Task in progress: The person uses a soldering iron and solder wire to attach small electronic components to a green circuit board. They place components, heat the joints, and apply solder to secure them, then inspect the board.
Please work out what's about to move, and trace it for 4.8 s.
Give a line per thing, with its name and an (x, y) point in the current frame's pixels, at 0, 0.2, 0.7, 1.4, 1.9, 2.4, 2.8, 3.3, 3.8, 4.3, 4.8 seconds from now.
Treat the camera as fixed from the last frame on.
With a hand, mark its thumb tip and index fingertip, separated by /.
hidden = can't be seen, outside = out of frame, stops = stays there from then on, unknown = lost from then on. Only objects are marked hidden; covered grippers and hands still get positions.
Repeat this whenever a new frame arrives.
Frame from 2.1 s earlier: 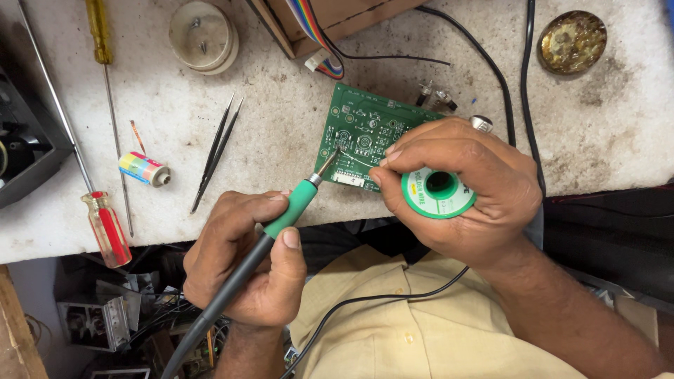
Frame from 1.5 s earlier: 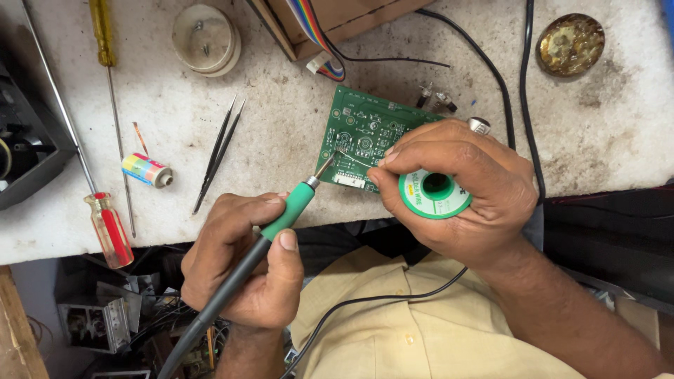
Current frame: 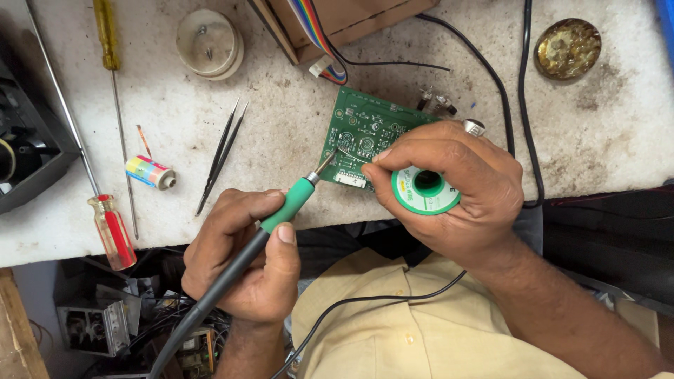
soldering iron with green grip: (283, 211) (283, 209) (250, 217) (197, 230) outside outside outside outside outside outside outside
green spool of solder wire: (427, 186) (423, 186) (451, 190) (457, 95) (468, 94) stops
green circuit board: (382, 145) (382, 145) (382, 145) (362, 219) outside outside outside outside outside outside outside
left hand: (284, 218)/(267, 193) (283, 214)/(269, 193) (258, 234)/(231, 198) (276, 243)/(223, 218) outside outside outside outside/(326, 372) outside outside/(332, 373) outside
right hand: (364, 169)/(389, 153) (365, 167)/(387, 152) (385, 169)/(414, 157) (476, 118)/(469, 76) outside/(470, 374) outside outside outside/(511, 378) outside outside/(496, 375) outside/(489, 377)

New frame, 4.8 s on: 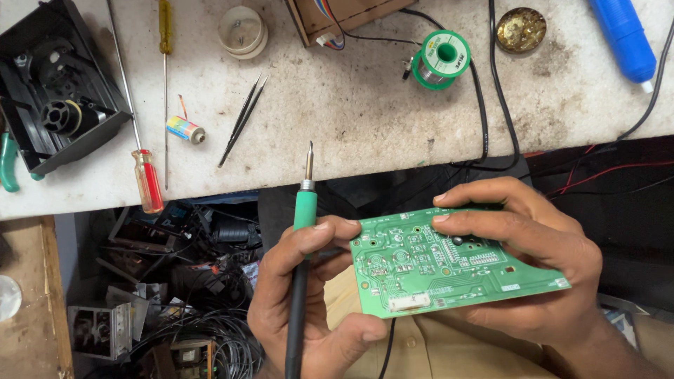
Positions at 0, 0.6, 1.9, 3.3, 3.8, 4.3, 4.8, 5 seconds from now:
soldering iron with green grip: (304, 219) (304, 214) (613, 45) (516, 276) (532, 267) (524, 265) (531, 306) (539, 307)
green circuit board: (442, 261) (408, 344) (668, 241) (574, 210) (596, 211) (589, 213) (558, 207) (572, 213)
left hand: (377, 328)/(323, 230) (347, 278)/(324, 214) (618, 60)/(626, 26) (496, 284)/(501, 256) (517, 277)/(506, 251) (508, 271)/(497, 249) (507, 308)/(516, 272) (517, 309)/(524, 279)
right hand: (440, 309)/(443, 217) (430, 355)/(394, 288) outside (656, 270)/(646, 193) (629, 284)/(666, 206) (631, 288)/(670, 196) (595, 287)/(619, 195) (584, 296)/(607, 200)

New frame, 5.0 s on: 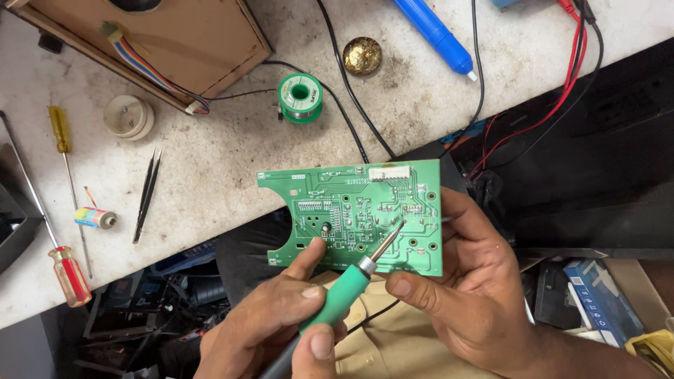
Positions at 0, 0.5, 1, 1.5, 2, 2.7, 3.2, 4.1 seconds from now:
soldering iron with green grip: (332, 306) (343, 295) (346, 297) (354, 299) (356, 296) (355, 310) (350, 302) (338, 299)
left hand: (320, 313)/(309, 287) (329, 300)/(322, 282) (340, 300)/(329, 280) (372, 312)/(354, 302) (370, 308)/(361, 302) (378, 330)/(361, 320) (355, 313)/(334, 297) (327, 308)/(316, 288)

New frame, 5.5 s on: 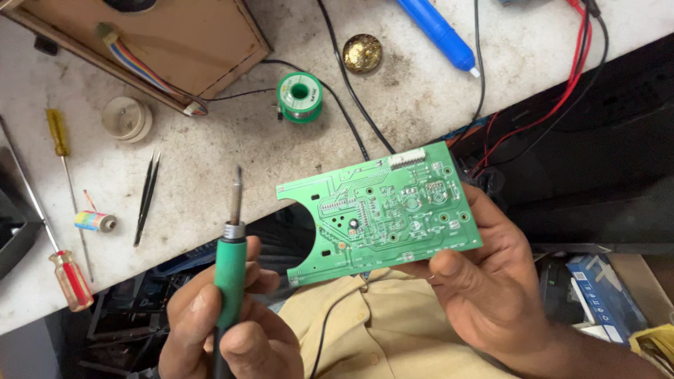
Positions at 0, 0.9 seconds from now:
soldering iron with green grip: (229, 286) (150, 200)
green circuit board: (381, 214) (429, 223)
left hand: (238, 338)/(206, 288) (201, 238)/(159, 213)
right hand: (443, 257)/(422, 192) (494, 265)/(477, 210)

